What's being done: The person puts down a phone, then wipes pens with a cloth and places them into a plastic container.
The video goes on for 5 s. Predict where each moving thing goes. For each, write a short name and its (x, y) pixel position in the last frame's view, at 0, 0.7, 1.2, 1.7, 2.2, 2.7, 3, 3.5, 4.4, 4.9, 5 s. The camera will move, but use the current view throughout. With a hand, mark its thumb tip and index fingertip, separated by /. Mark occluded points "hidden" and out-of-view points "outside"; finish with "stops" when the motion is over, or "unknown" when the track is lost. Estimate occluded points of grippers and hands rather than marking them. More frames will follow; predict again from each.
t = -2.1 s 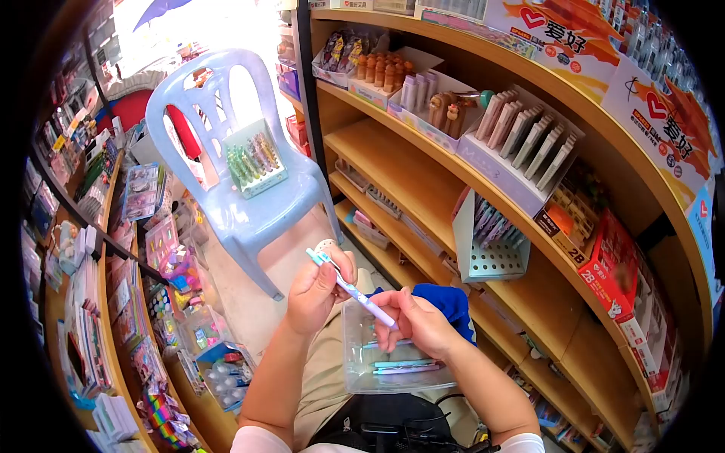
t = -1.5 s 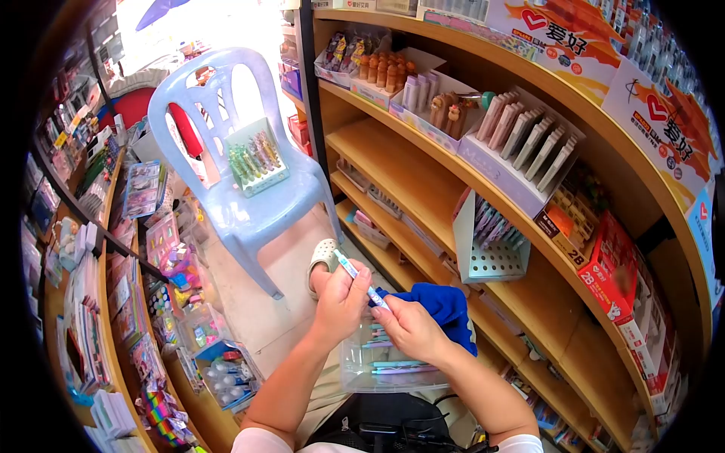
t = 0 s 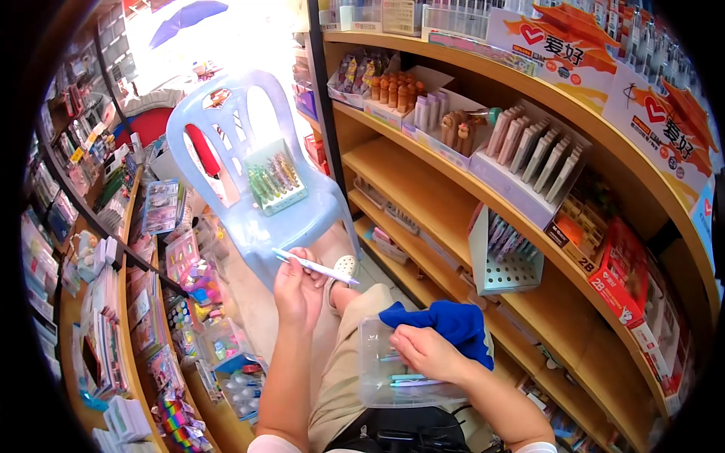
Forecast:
lilac pen with teal clicker: (316, 267) (367, 298) (379, 298) (397, 312) (390, 317) (303, 285) (339, 302) (367, 311) (396, 314) (388, 306) (399, 296)
left hand: (294, 256)/(305, 256) (354, 294)/(365, 290) (364, 293)/(370, 288) (396, 310)/(403, 307) (401, 317)/(405, 322) (286, 270)/(299, 280) (317, 280)/(329, 294) (359, 296)/(367, 305) (360, 279)/(370, 285) (351, 285)/(369, 284) (356, 292)/(367, 291)
right hand: (393, 339)/(399, 347) (409, 318)/(399, 314) (412, 319)/(410, 309) (417, 310)/(426, 325) (395, 338)/(402, 347) (401, 338)/(408, 340) (418, 310)/(410, 308) (401, 322)/(391, 324) (420, 311)/(394, 338) (405, 329)/(404, 343) (411, 321)/(405, 336)

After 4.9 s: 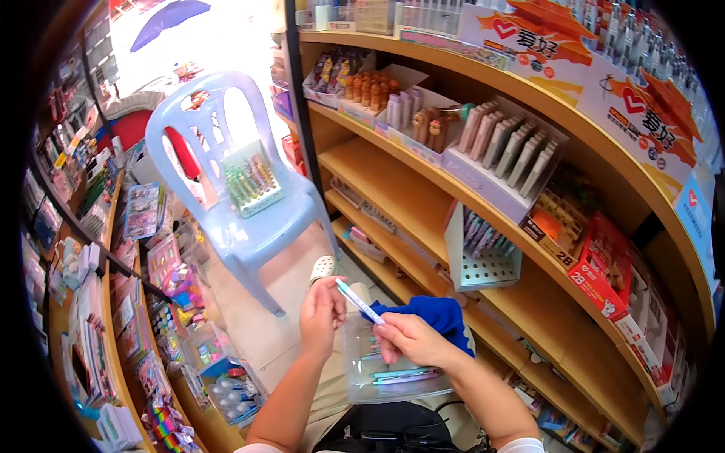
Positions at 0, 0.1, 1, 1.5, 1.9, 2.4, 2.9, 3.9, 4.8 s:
lilac pen with teal clicker: (361, 305) (371, 294) (454, 303) (377, 363) hidden hidden hidden hidden hidden
blue cloth: (436, 317) (436, 317) (436, 317) (436, 317) (436, 317) (408, 319) (408, 316) (566, 327) (550, 361)
teal perforated pen display stand: (484, 250) (484, 250) (484, 250) (484, 250) (484, 250) (484, 250) (484, 250) (484, 250) (490, 268)
left hand: (323, 284)/(342, 283) (329, 291)/(341, 290) (336, 311)/(340, 309) (353, 320)/(348, 315) (350, 317)/(348, 316) (341, 316)/(338, 316) (342, 315)/(338, 316) (361, 318)/(360, 298) (465, 267)/(456, 261)
right hand: (379, 327)/(379, 341) (384, 319)/(379, 334) (398, 309)/(415, 314) (387, 354)/(386, 346) (388, 358)/(388, 346) (397, 356)/(394, 340) (388, 328)/(401, 331) (609, 329)/(608, 301) (584, 346)/(577, 342)

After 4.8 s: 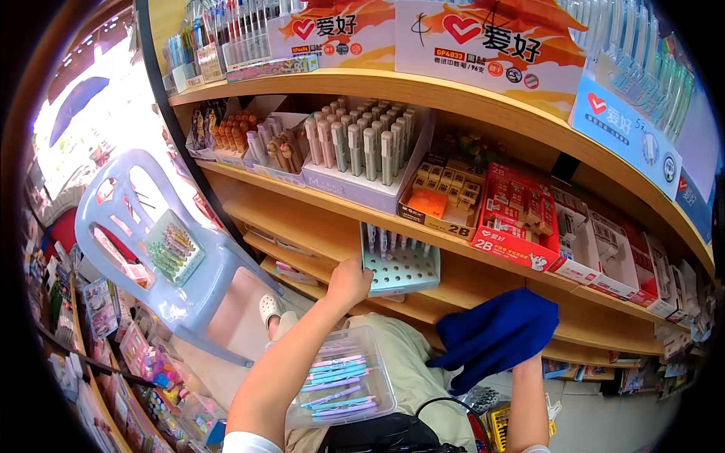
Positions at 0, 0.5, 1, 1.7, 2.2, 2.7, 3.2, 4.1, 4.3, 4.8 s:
pastel pen with teal clicker: hidden hidden hidden (385, 239) (364, 251) (353, 282) (348, 292) (357, 294) (355, 290) (362, 305)
blue cloth: (496, 333) (448, 314) (446, 310) (449, 308) (449, 311) (408, 312) (368, 333) (376, 335) (373, 337) (382, 349)
left hand: (370, 270)/(361, 266) (392, 262)/(384, 249) (392, 253)/(383, 244) (392, 249)/(386, 245) (377, 252)/(376, 258) (365, 286)/(364, 286) (367, 309)/(365, 310) (372, 310)/(370, 311) (366, 304)/(369, 307) (370, 304)/(375, 309)
right hand: (530, 306)/(519, 305) (447, 294)/(439, 299) (437, 296)/(436, 301) (440, 291)/(442, 304) (439, 295)/(437, 304) (390, 308)/(393, 303) (362, 330)/(362, 328) (371, 332)/(366, 323) (371, 335)/(367, 331) (384, 345)/(386, 349)

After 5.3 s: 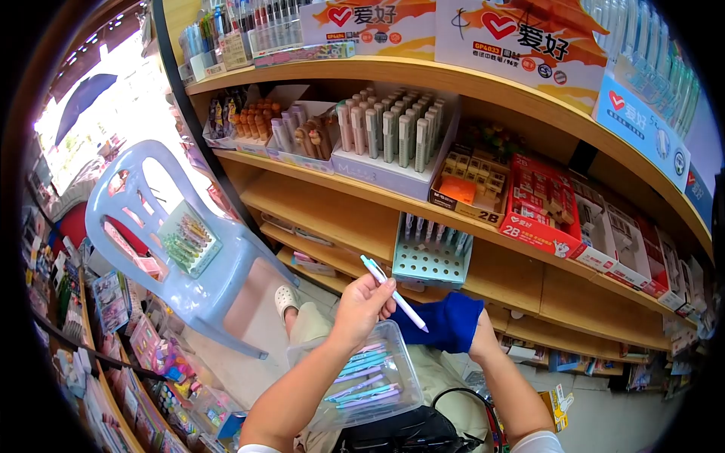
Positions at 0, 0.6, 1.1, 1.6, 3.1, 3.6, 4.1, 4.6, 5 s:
pastel pen with teal clicker: (394, 293) (390, 290) (389, 295) (386, 288) (391, 292) (379, 286) (381, 279) (385, 289) (386, 288)
blue cloth: (444, 323) (417, 320) (429, 333) (413, 322) (422, 327) (443, 315) (410, 313) (422, 327) (431, 321)
left hand: (392, 281)/(393, 289) (404, 287)/(404, 294) (392, 280)/(390, 287) (405, 285)/(397, 289) (400, 285)/(400, 290) (378, 270)/(382, 280) (393, 278)/(394, 285) (389, 280)/(394, 290) (384, 275)/(389, 286)
right hand: (445, 313)/(438, 310) (405, 320)/(398, 318) (422, 333)/(418, 335) (404, 321)/(397, 321) (412, 318)/(412, 328) (451, 296)/(448, 298) (397, 309)/(396, 310) (415, 315)/(413, 329) (429, 301)/(424, 322)

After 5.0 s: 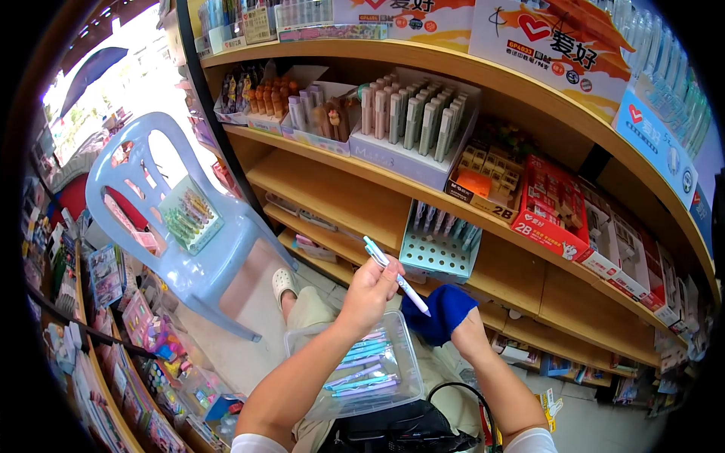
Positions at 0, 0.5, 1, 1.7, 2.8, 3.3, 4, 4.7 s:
pastel pen with teal clicker: (398, 276) (421, 252) (338, 268) (332, 282) (322, 296) stops
blue cloth: (441, 313) (427, 311) (376, 285) (377, 300) (363, 293) stops
left hand: (397, 262)/(400, 274) (402, 266)/(402, 257) (459, 334)/(466, 316) outside/(503, 436) outside outside outside/(397, 444) outside/(396, 450)
right hand: (440, 292)/(433, 313) (435, 281)/(432, 298) (369, 299)/(370, 299) (367, 310)/(368, 309) (362, 301)/(354, 302) stops

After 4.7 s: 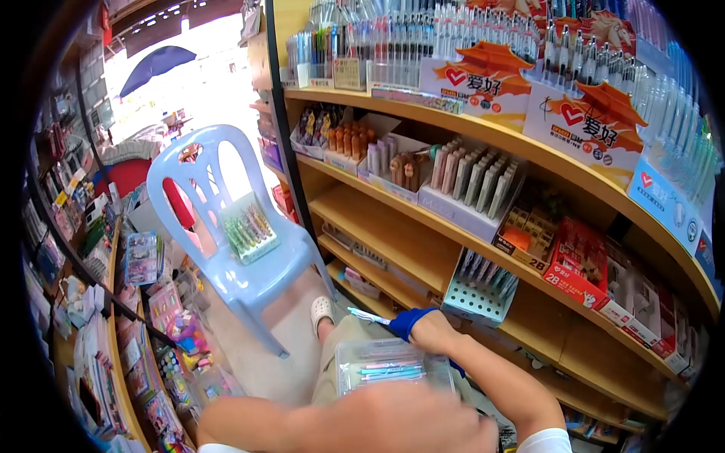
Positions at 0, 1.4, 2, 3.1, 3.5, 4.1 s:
pastel pen with teal clicker: (374, 318) (446, 333) (458, 339) (464, 337) (472, 331) (444, 318)
blue cloth: (410, 323) (480, 328) (491, 327) (484, 327) (493, 325) (471, 325)
left hand: (431, 435)/(444, 423) (447, 340)/(443, 332) (452, 348)/(447, 346) (458, 337)/(456, 354) (452, 332)/(452, 355) (442, 319)/(444, 334)
right hand: (409, 330)/(401, 329) (478, 314)/(478, 321) (500, 311)/(497, 317) (480, 313)/(477, 321) (500, 306)/(497, 316) (471, 309)/(472, 321)

